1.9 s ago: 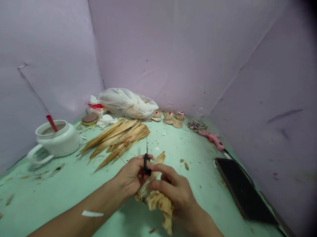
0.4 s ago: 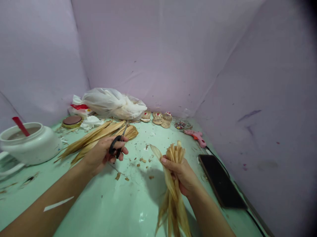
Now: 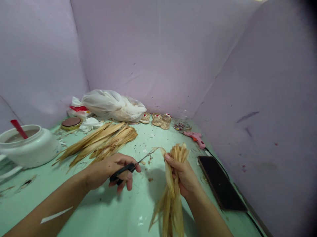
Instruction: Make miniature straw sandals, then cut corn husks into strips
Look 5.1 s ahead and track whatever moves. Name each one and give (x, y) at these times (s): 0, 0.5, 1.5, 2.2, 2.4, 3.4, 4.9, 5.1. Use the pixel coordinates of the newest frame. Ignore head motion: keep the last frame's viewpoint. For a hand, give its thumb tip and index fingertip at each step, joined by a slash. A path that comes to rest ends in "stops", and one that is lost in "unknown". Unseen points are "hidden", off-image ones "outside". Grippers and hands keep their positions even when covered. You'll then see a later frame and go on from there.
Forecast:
black-handled scissors: (133, 167) (134, 162) (132, 156) (134, 157) (134, 156) (129, 150) (103, 130) (115, 137)
bundle of corn husk strips: (174, 184) (166, 183) (171, 183) (170, 181) (170, 180) (173, 176) (173, 181) (174, 182)
left hand: (134, 176)/(141, 173) (139, 170)/(144, 164) (141, 162)/(137, 154) (142, 166)/(138, 156) (143, 165)/(138, 155) (137, 158)/(135, 152) (106, 139)/(108, 133) (110, 145)/(114, 140)
right hand: (165, 154)/(170, 160) (155, 162)/(159, 164) (161, 158)/(164, 158) (160, 157)/(162, 157) (160, 157)/(164, 157) (158, 162)/(161, 167) (169, 163)/(169, 159) (166, 158)/(175, 165)

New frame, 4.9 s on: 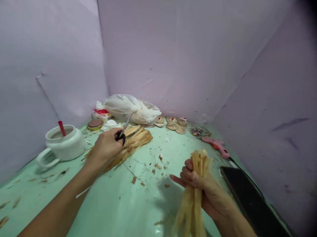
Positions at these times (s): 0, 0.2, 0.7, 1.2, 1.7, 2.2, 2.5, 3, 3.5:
black-handled scissors: (123, 132) (132, 138) (133, 135) (146, 141) (128, 110) (144, 133) (155, 161) (156, 161) (171, 168)
bundle of corn husk strips: (195, 191) (196, 192) (192, 194) (190, 195) (191, 194) (188, 197) (186, 197) (182, 205) (189, 201)
wide pale corn husk: hidden hidden hidden hidden (129, 128) (157, 152) (168, 177) (167, 181) (179, 170)
left hand: (125, 140)/(126, 134) (128, 146)/(131, 141) (130, 142)/(132, 135) (136, 148)/(143, 142) (126, 118)/(127, 111) (152, 144)/(148, 133) (164, 169)/(157, 156) (165, 172)/(160, 159) (164, 178)/(171, 168)
right hand: (191, 171)/(188, 166) (186, 165)/(195, 173) (180, 168)/(189, 171) (178, 169)/(187, 172) (178, 168)/(187, 171) (178, 161)/(175, 161) (178, 160)/(174, 161) (174, 167)/(173, 165) (181, 171)/(184, 167)

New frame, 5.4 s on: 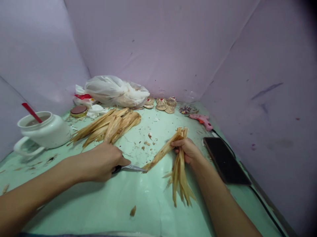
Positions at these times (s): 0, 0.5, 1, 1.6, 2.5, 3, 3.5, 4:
black-handled scissors: hidden (117, 146) (141, 161) (138, 142) (140, 149) (149, 170) (128, 163) (137, 174)
bundle of corn husk strips: (180, 163) (180, 156) (178, 176) (180, 176) (183, 185) (182, 189) stops
wide pale corn husk: (162, 152) (164, 138) (156, 170) (159, 168) (165, 166) (168, 159) stops
right hand: (172, 145)/(174, 141) (176, 135)/(179, 134) (170, 181)/(170, 183) (167, 185)/(168, 187) (176, 160)/(182, 156) (178, 161)/(179, 160) stops

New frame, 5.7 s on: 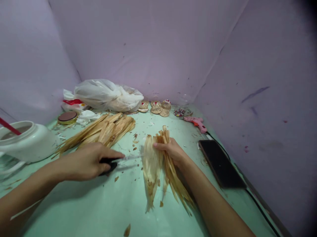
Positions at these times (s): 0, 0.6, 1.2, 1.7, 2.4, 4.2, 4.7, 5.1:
black-handled scissors: (116, 162) (124, 150) (126, 147) (118, 140) (125, 147) (121, 156) stops
bundle of corn husk strips: (171, 168) (159, 177) (148, 180) (154, 175) (150, 178) (161, 171) (160, 171) (158, 174)
wide pale corn husk: (152, 168) (151, 181) (136, 180) (131, 181) (136, 167) (150, 157) (150, 159) (147, 164)
left hand: (111, 164)/(124, 159) (131, 152)/(130, 146) (137, 156)/(130, 146) (127, 147)/(122, 138) (135, 158)/(128, 144) (120, 164)/(123, 163) unknown
right hand: (153, 145)/(155, 144) (141, 158)/(144, 154) (134, 160)/(135, 156) (139, 155)/(145, 154) (135, 155)/(139, 158) (147, 147)/(154, 150) (146, 149)/(151, 153) (142, 155)/(150, 157)

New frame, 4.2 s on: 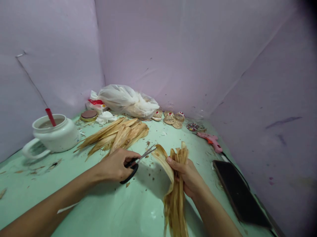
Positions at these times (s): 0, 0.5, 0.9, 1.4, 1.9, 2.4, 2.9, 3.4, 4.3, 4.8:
black-handled scissors: (137, 161) (138, 161) (139, 161) (131, 144) (117, 133) (121, 137) (100, 122) (146, 167) (140, 156) (139, 153)
bundle of corn husk strips: (177, 186) (176, 186) (174, 188) (177, 186) (187, 179) (176, 182) (173, 183) (162, 192) (162, 191) (162, 199)
wide pale corn husk: (166, 169) (166, 170) (162, 175) (165, 165) (179, 174) hidden hidden hidden hidden hidden
tan corn husk: hidden hidden hidden hidden hidden hidden (114, 122) (156, 175) (148, 184) (151, 182)
right hand: (165, 158)/(170, 162) (163, 159)/(166, 165) (159, 165)/(165, 168) (168, 157)/(171, 162) (190, 151)/(187, 154) (164, 164)/(169, 163) (169, 155)/(168, 158) (162, 158)/(154, 159) (157, 167)/(150, 161) (154, 174)/(149, 167)

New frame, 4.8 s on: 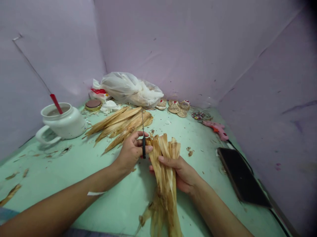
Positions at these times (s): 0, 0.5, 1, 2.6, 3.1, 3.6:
black-handled scissors: (144, 138) (150, 140) (152, 143) hidden (144, 153) (143, 155)
bundle of corn husk strips: (167, 179) (173, 168) (182, 160) (189, 160) (185, 164) (182, 163)
tan corn husk: (157, 165) (166, 150) (176, 146) (185, 149) (173, 148) (170, 149)
left hand: (155, 147)/(146, 137) (158, 153)/(153, 140) (154, 154)/(153, 146) unknown
right hand: (159, 157)/(154, 152) (173, 145)/(173, 138) (187, 138)/(189, 134) (188, 137)/(189, 132) (175, 146)/(176, 140) (174, 145)/(176, 141)

